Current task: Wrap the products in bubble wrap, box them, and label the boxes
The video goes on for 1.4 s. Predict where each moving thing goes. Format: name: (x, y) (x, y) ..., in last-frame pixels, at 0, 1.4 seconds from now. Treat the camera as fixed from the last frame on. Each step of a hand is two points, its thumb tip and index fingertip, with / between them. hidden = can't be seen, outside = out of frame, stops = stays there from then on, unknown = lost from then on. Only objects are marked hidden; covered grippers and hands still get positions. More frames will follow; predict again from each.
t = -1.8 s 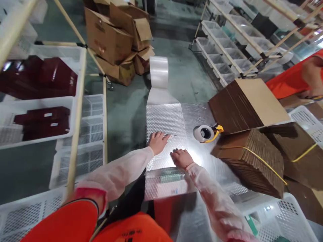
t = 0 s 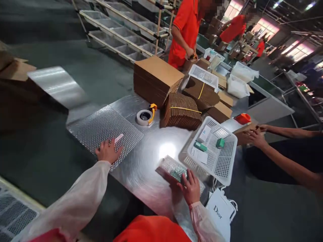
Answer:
yellow tape dispenser with roll: (146, 116) (152, 147)
left hand: (122, 146)/(114, 138) (162, 144)/(158, 133)

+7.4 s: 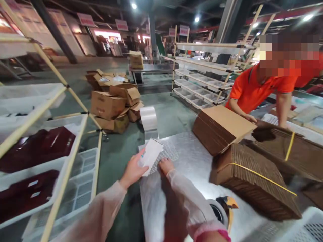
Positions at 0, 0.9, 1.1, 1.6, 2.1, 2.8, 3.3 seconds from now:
long strip of bubble wrap: (160, 153) (158, 196) (161, 211) (163, 210) (165, 212) (165, 212) (162, 200)
white product box: (150, 156) outside outside outside outside outside outside
left hand: (148, 164)/(147, 147) outside outside outside outside outside outside
right hand: (156, 164)/(157, 163) outside outside outside outside outside outside

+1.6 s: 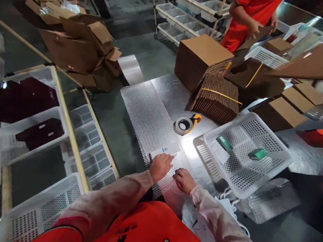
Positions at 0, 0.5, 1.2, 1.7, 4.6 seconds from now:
white product box: (166, 151) (166, 149) (170, 158) (160, 149) (157, 168)
small green product box: (225, 144) (225, 144) (225, 144) (225, 144) (169, 139)
small green product box: (258, 154) (258, 154) (258, 154) (258, 154) (172, 134)
left hand: (169, 163)/(173, 155) (165, 157)/(166, 148) (169, 166)/(166, 155) (158, 151)/(161, 145) (169, 145)/(173, 131)
right hand: (176, 179)/(172, 178) (177, 176)/(173, 173) (177, 172)/(174, 169) (166, 143)/(165, 144) (168, 156)/(167, 157)

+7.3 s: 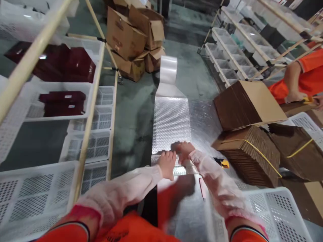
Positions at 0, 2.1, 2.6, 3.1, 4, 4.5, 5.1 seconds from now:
pink utility knife: (202, 188) hidden (182, 138) (174, 139) (186, 126) (191, 120) (194, 120)
long strip of bubble wrap: (172, 124) (172, 120) (172, 120) (172, 120) (184, 113) (183, 115) (183, 119)
bubble-wrapped bundle of white and green boxes: (175, 166) hidden (169, 161) (171, 160) (178, 163) (175, 174) (172, 189)
left hand: (173, 180)/(177, 154) (207, 203)/(209, 207) (182, 138)/(180, 139) (163, 141)/(163, 143) (193, 123)/(195, 118) (193, 126)/(194, 120) (188, 131)/(192, 125)

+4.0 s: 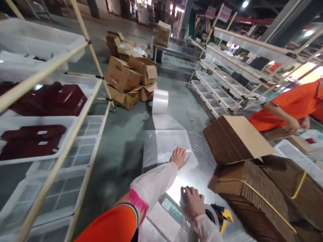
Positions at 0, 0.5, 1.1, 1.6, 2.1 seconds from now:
yellow tape dispenser with roll: (218, 216) (218, 216) (218, 216) (216, 223) outside
pink utility knife: (178, 161) (183, 152) (188, 156) stops
long strip of bubble wrap: (173, 145) (172, 147) (173, 154) (174, 157) (174, 157)
bubble-wrapped bundle of white and green boxes: (167, 216) (163, 238) outside outside outside
left hand: (183, 156)/(185, 150) (183, 160)/(184, 152) (178, 166)/(182, 159) (204, 212)/(207, 197) outside/(223, 219)

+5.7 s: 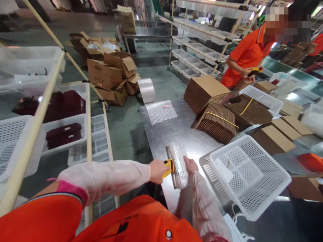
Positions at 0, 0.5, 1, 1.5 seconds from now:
yellow tape dispenser with roll: (166, 169) (153, 166) (183, 160) (190, 161)
bubble-wrapped bundle of white and green boxes: hidden (176, 163) outside outside
left hand: (161, 180)/(166, 172) (151, 170)/(158, 164) (183, 165)/(187, 158) (198, 174)/(203, 167)

